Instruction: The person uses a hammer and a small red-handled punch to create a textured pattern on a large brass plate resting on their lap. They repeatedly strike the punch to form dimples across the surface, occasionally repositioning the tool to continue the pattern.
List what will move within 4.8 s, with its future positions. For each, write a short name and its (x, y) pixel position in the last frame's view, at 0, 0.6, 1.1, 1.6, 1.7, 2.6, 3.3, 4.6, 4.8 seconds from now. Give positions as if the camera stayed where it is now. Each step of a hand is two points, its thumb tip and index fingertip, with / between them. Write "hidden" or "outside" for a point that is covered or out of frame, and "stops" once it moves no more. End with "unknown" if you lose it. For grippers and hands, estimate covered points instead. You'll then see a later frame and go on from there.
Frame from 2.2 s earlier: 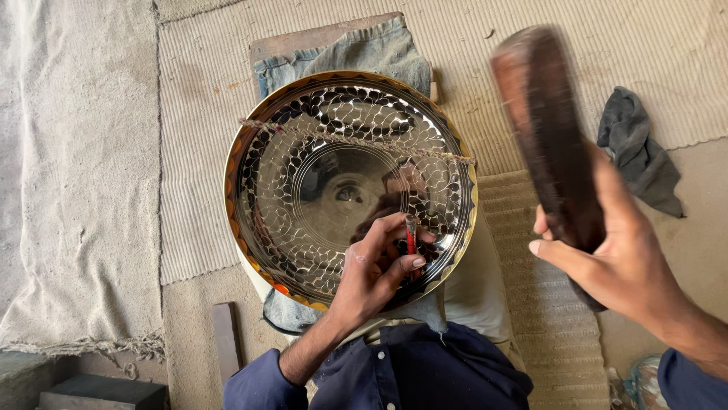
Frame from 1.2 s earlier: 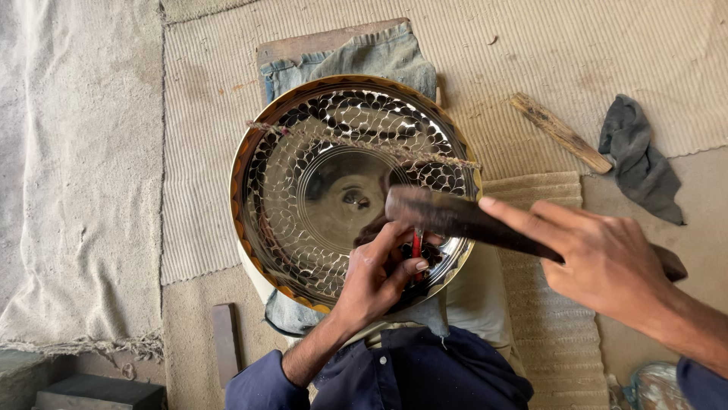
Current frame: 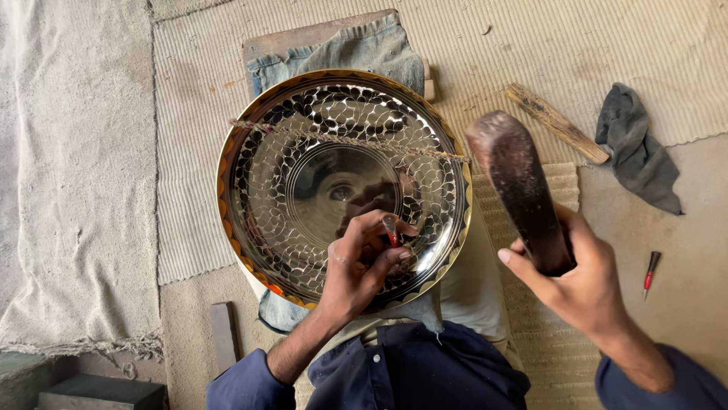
dark wooden mallet stick: (526, 199) (526, 220) (517, 212) (521, 206) (489, 168) (507, 201) (510, 218) (487, 209) (502, 218)
left hand: (403, 250)/(391, 215) (404, 249)/(397, 214) (407, 247)/(398, 212) (407, 248)/(399, 214) (407, 248)/(399, 214) (405, 248)/(399, 217) (403, 252)/(397, 220) (408, 257)/(406, 221) (408, 259)/(406, 219)
right hand: (510, 258)/(534, 212) (519, 235)/(482, 176) (527, 218)/(476, 173) (516, 209)/(468, 158) (515, 211)/(479, 152) (532, 216)/(463, 165) (519, 222)/(464, 179) (516, 234)/(488, 173) (517, 232)/(495, 175)

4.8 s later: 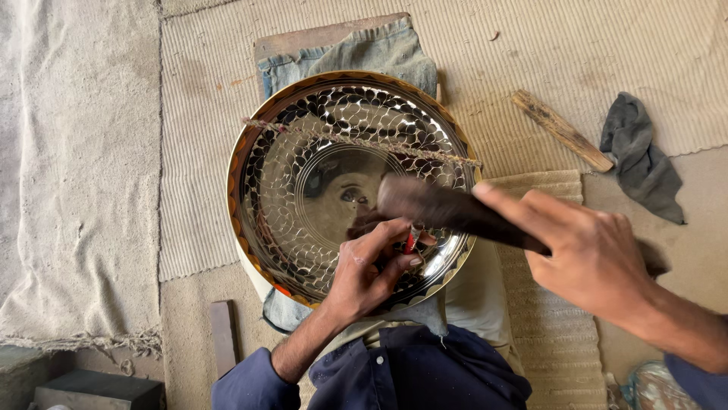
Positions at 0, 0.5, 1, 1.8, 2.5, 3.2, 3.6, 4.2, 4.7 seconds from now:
dark wooden mallet stick: (510, 223) (497, 211) (504, 220) (538, 254) (529, 210) (508, 239) (503, 216) (505, 219) (531, 252)
right hand: (523, 237)/(505, 180) (526, 244)/(502, 177) (547, 246)/(504, 204) (544, 262)/(521, 209) (520, 256)/(522, 202) (515, 246)/(506, 192) (521, 245)/(497, 200) (522, 253)/(513, 189) (543, 257)/(507, 206)

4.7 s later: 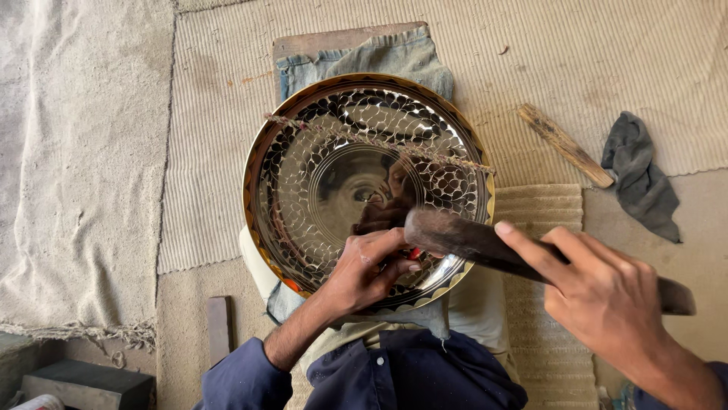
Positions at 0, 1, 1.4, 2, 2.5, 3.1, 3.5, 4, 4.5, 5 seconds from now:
dark wooden mallet stick: (537, 260) (513, 257) (508, 246) (538, 261) (569, 238) (504, 250) (521, 254) (512, 233) (518, 216) (529, 215)
red-handled metal punch: (415, 253) (417, 250) (417, 248) (414, 236) stops
right hand: (546, 266)/(516, 213) (527, 280)/(530, 232) (527, 275)/(522, 217) (493, 282)/(531, 249) (526, 281)/(591, 240) (525, 270)/(519, 222) (548, 264)/(513, 226) (537, 263)/(534, 205) (531, 266)/(552, 200) (539, 262)/(563, 197)

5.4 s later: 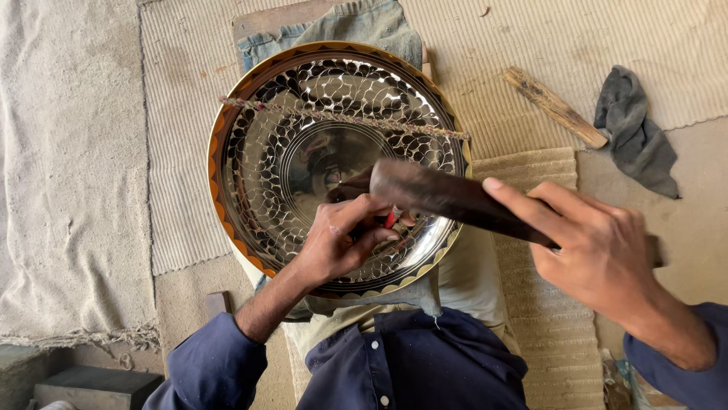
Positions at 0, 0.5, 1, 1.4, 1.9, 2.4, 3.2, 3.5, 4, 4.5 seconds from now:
dark wooden mallet stick: (503, 214) (501, 212) (495, 214) (498, 223) (521, 215) (488, 221) (517, 176) (509, 216) (506, 195) (503, 210)
red-handled metal punch: (391, 218) (393, 219) (391, 220) (391, 221) (402, 219) stops
left hand: (392, 234)/(398, 202) (392, 233)/(400, 201) (392, 234)/(398, 201) (390, 234)/(394, 205) (401, 237)/(409, 202) (403, 237)/(413, 201) (404, 237)/(410, 203) (404, 235)/(411, 201) (404, 236)/(412, 204) (400, 237)/(411, 208)
right hand: (538, 226)/(497, 181) (530, 230)/(498, 184) (519, 230)/(493, 182) (530, 241)/(494, 194) (484, 257)/(519, 224) (516, 242)/(509, 198) (517, 219)/(536, 156) (523, 222)/(500, 177) (520, 230)/(530, 164) (525, 226)/(520, 172)

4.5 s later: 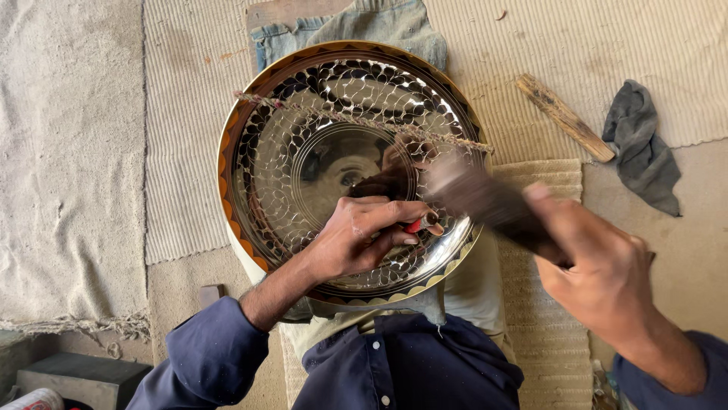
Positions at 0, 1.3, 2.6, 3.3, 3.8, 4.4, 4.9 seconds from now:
dark wooden mallet stick: (518, 219) (560, 169) (547, 193) (536, 164) (553, 153) (520, 197) (560, 166)
left hand: (410, 240)/(425, 212) (425, 243)/(433, 206) (420, 239)/(426, 202) (420, 236)/(422, 203) (423, 240)/(427, 203) stops
right hand: (536, 236)/(540, 183) (551, 240)/(574, 172) (567, 219)/(612, 159) (535, 225)/(560, 145) (530, 220)/(541, 170) (538, 233)/(554, 166) (546, 226)/(566, 157)

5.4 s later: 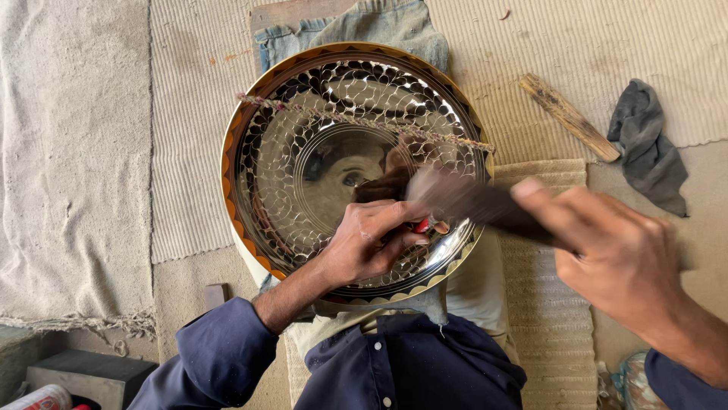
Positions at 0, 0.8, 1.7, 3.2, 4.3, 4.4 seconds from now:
dark wooden mallet stick: (535, 219) (545, 213) (568, 274) (535, 277) stops
red-handled metal punch: (423, 225) (426, 226) hidden (271, 296) (274, 286) (275, 287)
left hand: (423, 242)/(429, 215) (418, 242)/(430, 214) outside (285, 303)/(263, 276) (276, 265)/(290, 276) (293, 285)/(284, 283)
right hand: (564, 231)/(527, 183) (563, 251)/(546, 194) (490, 270)/(540, 239) (612, 277)/(657, 258) (636, 272)/(644, 245) (624, 271)/(630, 245)

